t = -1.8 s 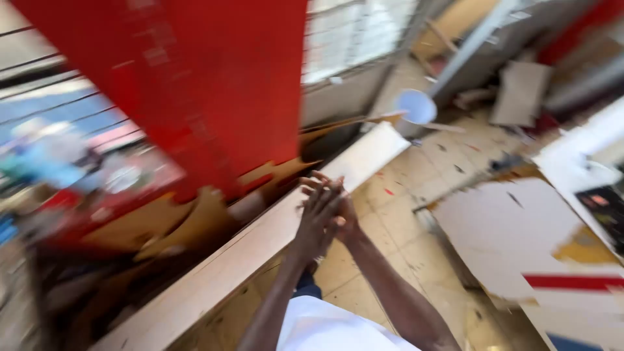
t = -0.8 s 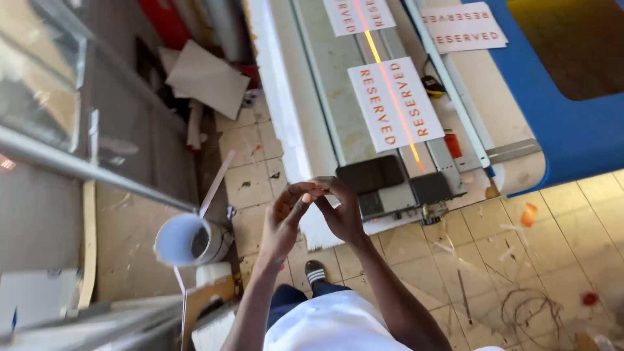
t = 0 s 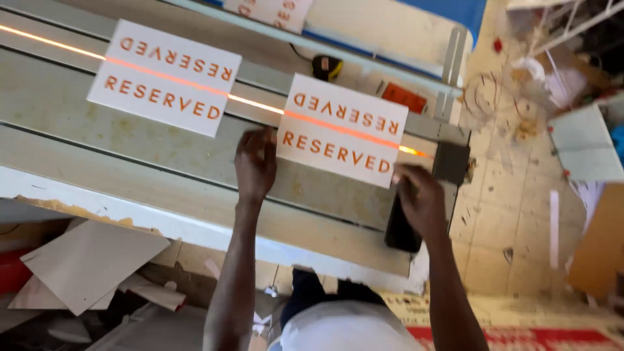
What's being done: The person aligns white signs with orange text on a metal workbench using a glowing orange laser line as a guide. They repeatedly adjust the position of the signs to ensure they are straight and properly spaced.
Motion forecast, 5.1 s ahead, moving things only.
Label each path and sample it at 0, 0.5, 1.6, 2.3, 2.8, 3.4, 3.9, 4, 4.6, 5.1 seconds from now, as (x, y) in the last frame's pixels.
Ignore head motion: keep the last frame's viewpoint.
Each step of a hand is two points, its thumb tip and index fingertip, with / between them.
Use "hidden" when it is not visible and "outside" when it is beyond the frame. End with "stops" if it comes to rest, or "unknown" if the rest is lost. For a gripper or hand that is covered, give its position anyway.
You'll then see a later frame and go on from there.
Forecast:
left hand: (268, 141)/(271, 132) (284, 125)/(285, 118) (279, 124)/(279, 112) (280, 124)/(280, 111) (280, 126)/(281, 114) (285, 125)/(284, 113) (284, 124)/(284, 116) (281, 123)/(283, 117) (279, 129)/(282, 117) (281, 132)/(284, 121)
right hand: (400, 178)/(395, 166) (412, 161)/(411, 154) (397, 165)/(400, 150) (397, 163)/(401, 149) (399, 159)/(402, 146) (399, 163)/(399, 155) (404, 175)/(400, 154) (401, 174)/(399, 155) (398, 168)/(399, 157) (394, 169)/(400, 156)

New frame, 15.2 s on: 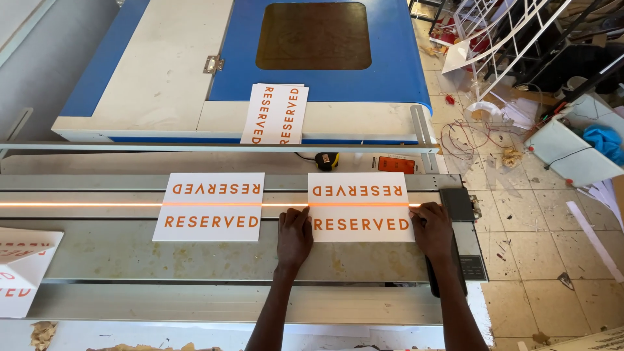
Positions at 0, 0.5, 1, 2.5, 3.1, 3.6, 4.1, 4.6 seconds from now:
left hand: (309, 219)/(309, 209) (309, 220)/(308, 209) (308, 218)/(308, 208) (302, 218)/(301, 202) (155, 211)/(153, 205) (151, 209)/(150, 202) (151, 208)/(150, 200) (157, 209)/(155, 201)
right hand: (413, 213)/(411, 210) (413, 213)/(409, 210) (413, 213)/(410, 210) (409, 210)/(406, 202) (258, 210)/(254, 202) (251, 216)/(252, 209) stops

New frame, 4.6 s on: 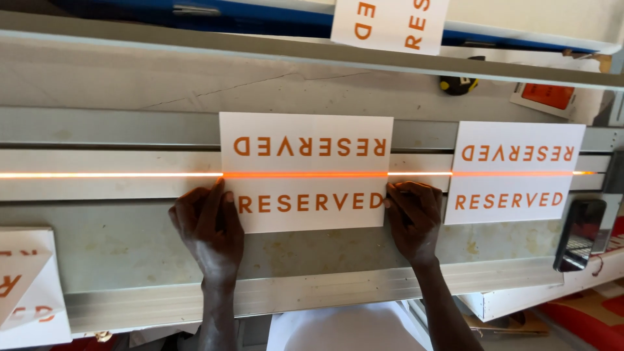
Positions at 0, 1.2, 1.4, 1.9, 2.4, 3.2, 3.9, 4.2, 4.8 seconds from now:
white RESERVED sign with orange text: (514, 173) (514, 173) (514, 173) (514, 173) (514, 173) (512, 167) (506, 164) stops
left hand: (229, 193)/(222, 180) (230, 192)/(225, 181) (230, 195)/(225, 184) (230, 207)/(234, 217) (335, 251)/(343, 255) (487, 206)/(476, 193) (474, 200)/(465, 184) (472, 198)/(462, 181) (473, 196)/(460, 179)
right hand: (387, 197)/(389, 185) (393, 196)/(395, 185) (394, 199)/(396, 187) (411, 206)/(406, 198) (477, 242)/(472, 232) (591, 185)/(589, 181) (585, 183)/(586, 180) stops

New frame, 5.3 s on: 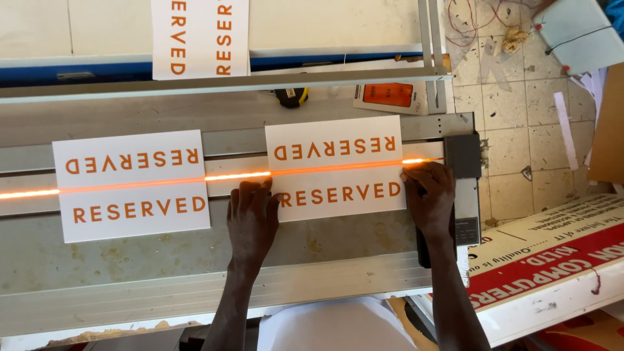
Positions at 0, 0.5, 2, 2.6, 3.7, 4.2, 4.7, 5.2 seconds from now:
left hand: (281, 194)/(269, 182) (281, 197)/(268, 183) (352, 222)/(345, 185) (351, 214)/(346, 182) stops
right hand: (403, 173)/(405, 170) (402, 174)/(404, 172) (402, 173)/(402, 170) (351, 143)/(343, 112) (341, 147)/(340, 119) (342, 146)/(341, 119) (344, 145)/(342, 121) (344, 144)/(344, 124)

